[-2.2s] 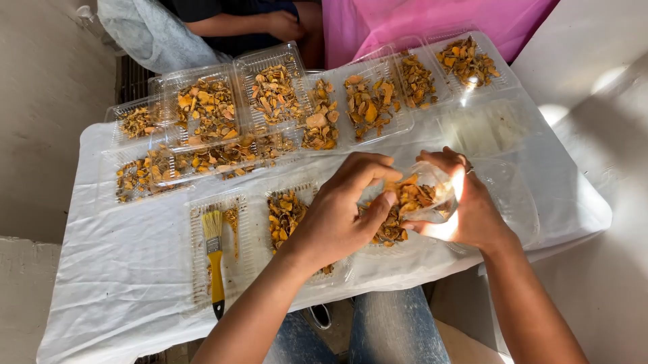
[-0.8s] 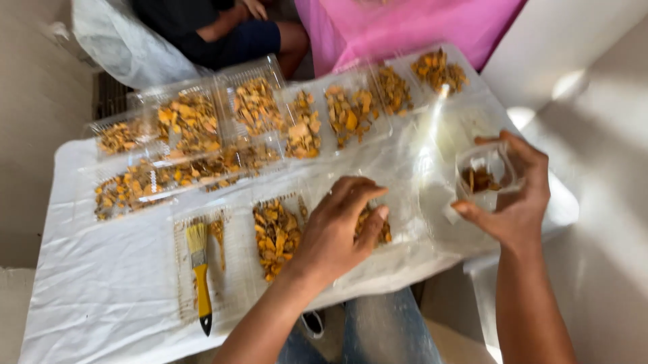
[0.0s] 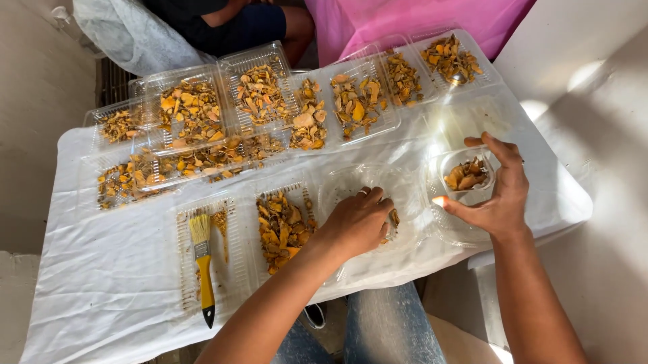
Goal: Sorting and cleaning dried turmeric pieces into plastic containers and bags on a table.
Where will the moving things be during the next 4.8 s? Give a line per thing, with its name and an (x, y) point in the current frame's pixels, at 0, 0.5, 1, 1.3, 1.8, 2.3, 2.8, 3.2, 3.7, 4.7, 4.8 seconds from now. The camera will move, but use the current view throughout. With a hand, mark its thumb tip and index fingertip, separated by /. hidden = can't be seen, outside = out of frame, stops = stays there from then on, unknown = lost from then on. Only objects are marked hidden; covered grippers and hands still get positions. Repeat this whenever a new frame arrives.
clear plastic zip bag: (467, 175) (440, 188) (417, 196) (419, 194) (420, 193) (421, 192) (424, 185) (424, 183) (422, 183) (423, 189) (420, 188)
handful of dried turmeric pieces: (391, 218) (387, 223) (371, 201) (392, 194) (408, 195) hidden hidden hidden hidden hidden hidden
left hand: (384, 223)/(384, 213) (373, 234)/(384, 214) (370, 206)/(377, 189) (393, 200)/(395, 181) (404, 198)/(407, 183) (374, 181)/(378, 165) (366, 230)/(372, 227) (400, 232)/(401, 209) (386, 238)/(389, 227) (368, 206)/(379, 202) (376, 188)/(381, 179)
right hand: (440, 200)/(489, 138) (422, 213)/(453, 151) (402, 221)/(416, 159) (393, 223)/(409, 158) (394, 226)/(407, 158) (408, 225)/(423, 154) (410, 211)/(425, 148) (407, 210)/(424, 148) (408, 209)/(422, 145) (413, 214)/(425, 153) (410, 212)/(423, 153)

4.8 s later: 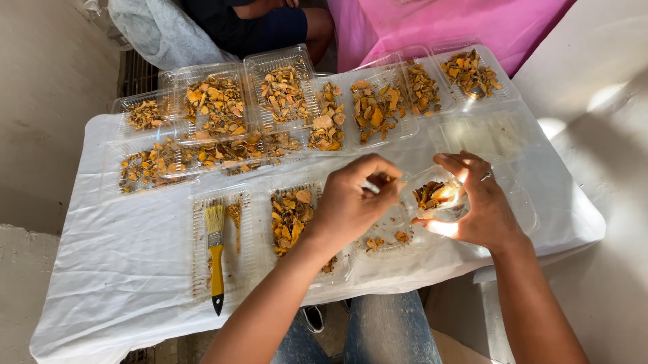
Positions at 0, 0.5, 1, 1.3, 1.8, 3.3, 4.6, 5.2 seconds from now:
clear plastic zip bag: (435, 195) (453, 186) (460, 184) (475, 173) (462, 182) (487, 181) (474, 181) (461, 185)
small bunch of turmeric bits: hidden hidden hidden (390, 234) (390, 234) (393, 230) (395, 239) (413, 208)
left hand: (394, 190)/(400, 182) (445, 170)/(451, 159) (452, 170)/(482, 151) (377, 203)/(383, 189) (368, 234)/(373, 230) (357, 230)/(374, 233) (382, 237)/(398, 243) (383, 236)/(384, 245)
right hand: (424, 218)/(441, 161) (425, 209)/(449, 149) (436, 203)/(463, 153) (453, 206)/(491, 141) (437, 212)/(475, 146) (460, 207)/(509, 149) (447, 205)/(491, 152) (435, 212)/(474, 155)

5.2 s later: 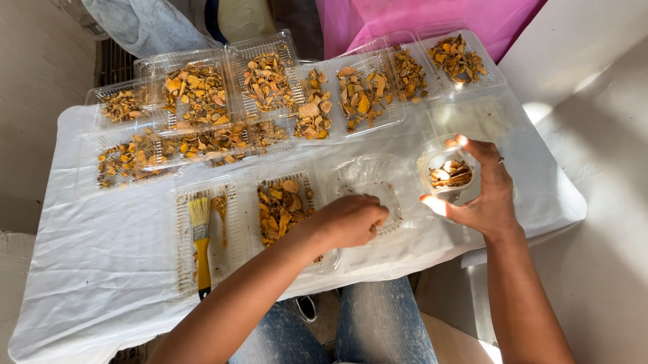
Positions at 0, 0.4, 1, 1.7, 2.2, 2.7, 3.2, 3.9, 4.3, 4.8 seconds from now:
clear plastic zip bag: (450, 172) (436, 175) (437, 171) (437, 173) (444, 173) (430, 206) (403, 285) (373, 295) (370, 301) (367, 320)
small bunch of turmeric bits: (402, 196) (420, 163) hidden hidden hidden hidden hidden hidden hidden hidden
left hand: (372, 225)/(373, 234) (421, 164)/(430, 159) (363, 194)/(375, 192) (361, 213)/(366, 218) (431, 194)/(425, 164) (422, 225)/(432, 216) (397, 303)/(385, 295) (379, 281)/(372, 239) (377, 284)/(367, 282) (365, 299)/(358, 291)
right hand: (424, 199)/(462, 140) (409, 200)/(439, 140) (415, 199)/(449, 138) (417, 204)/(451, 141) (417, 201)/(464, 142) (449, 259)/(502, 166) (419, 270)/(409, 252) (400, 266)/(398, 262) (391, 281)/(388, 269) (382, 300)/(377, 291)

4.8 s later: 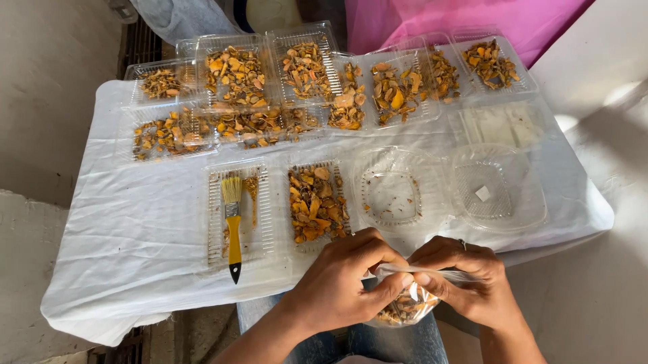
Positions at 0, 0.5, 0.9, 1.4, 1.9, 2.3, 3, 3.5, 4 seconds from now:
clear plastic zip bag: (405, 297) (397, 304) (401, 297) (399, 316) (372, 336) (85, 267) (138, 225) (130, 222) (130, 222)
left hand: (406, 276)/(398, 269) (393, 274)/(393, 277) (404, 281)/(391, 271) (393, 291)/(386, 290) (361, 321)/(366, 311) (20, 252)/(26, 259) (103, 196)/(83, 186) (241, 240)/(229, 231) (235, 245)/(232, 218)
right hand: (419, 281)/(414, 272) (418, 282)/(413, 276) (407, 282)/(406, 278) (423, 296)/(425, 289) (404, 335)/(433, 321) (458, 266)/(457, 266) (465, 224)/(450, 214) (339, 223)/(348, 214) (342, 210)/(336, 197)

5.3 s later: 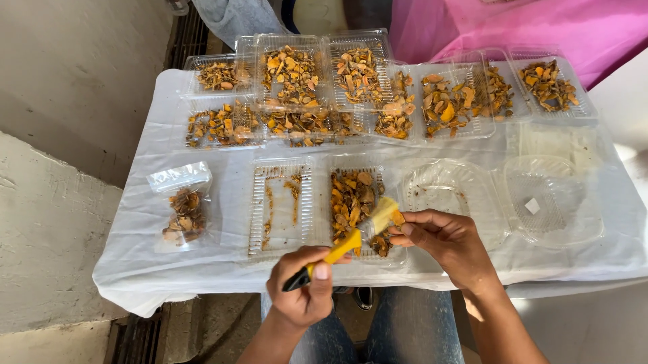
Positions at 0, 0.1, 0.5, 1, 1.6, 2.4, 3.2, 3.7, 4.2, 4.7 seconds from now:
yellow-handled paintbrush: (344, 246) (333, 229) (302, 230) (293, 237) (335, 240) (285, 250) (323, 248) (342, 255) (332, 253) (339, 260)
oval dried turmeric slice: (397, 216) (401, 216) (427, 215) (460, 214) (460, 214) (460, 214) (460, 214) (460, 214) (460, 214) hidden
small dried turmeric slice: hidden hidden hidden hidden (396, 215) (448, 221) (448, 221) (448, 221) (448, 221) hidden
broad dried turmeric slice: hidden hidden hidden hidden hidden hidden (371, 210) (366, 204) (371, 202) (417, 189)
left hand: (328, 269)/(327, 253) (317, 250)/(315, 235) (294, 249)/(281, 246) (285, 255)/(276, 252) (315, 255)/(319, 248) (267, 263)/(270, 256) (313, 268)/(312, 258) (337, 272)/(337, 265) (334, 284)/(327, 271) (336, 282)/(335, 278)
right hand: (406, 230)/(398, 218) (416, 236)/(408, 222) (440, 216)/(444, 195) (362, 218)/(360, 216) (405, 215)/(399, 216) (367, 230)/(369, 231) (380, 223)/(376, 205) (381, 219)/(379, 203) (385, 218)/(384, 204) (431, 209)/(434, 196)

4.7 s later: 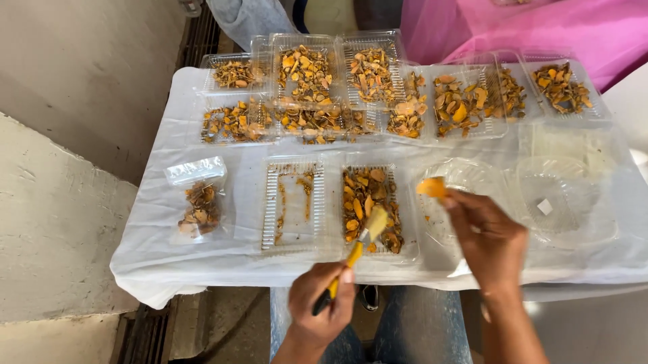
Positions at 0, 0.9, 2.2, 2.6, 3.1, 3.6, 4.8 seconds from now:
yellow-handled paintbrush: (355, 253) (318, 251) (316, 241) (319, 241) (330, 244) (338, 242) (319, 245)
small dried turmeric slice: hidden hidden hidden hidden (378, 218) (402, 208) hidden
left hand: (350, 276)/(349, 272) (305, 276)/(302, 264) (311, 255)/(309, 240) (322, 259)/(316, 235) (328, 256)/(327, 237) (332, 257)/(328, 244) (314, 260)/(311, 245)
right hand: (446, 207)/(448, 194) (383, 227)/(379, 219) (406, 213)/(403, 199) (373, 216)/(372, 197) (385, 215)/(386, 215) (408, 212)/(402, 210) (382, 222)/(377, 213)

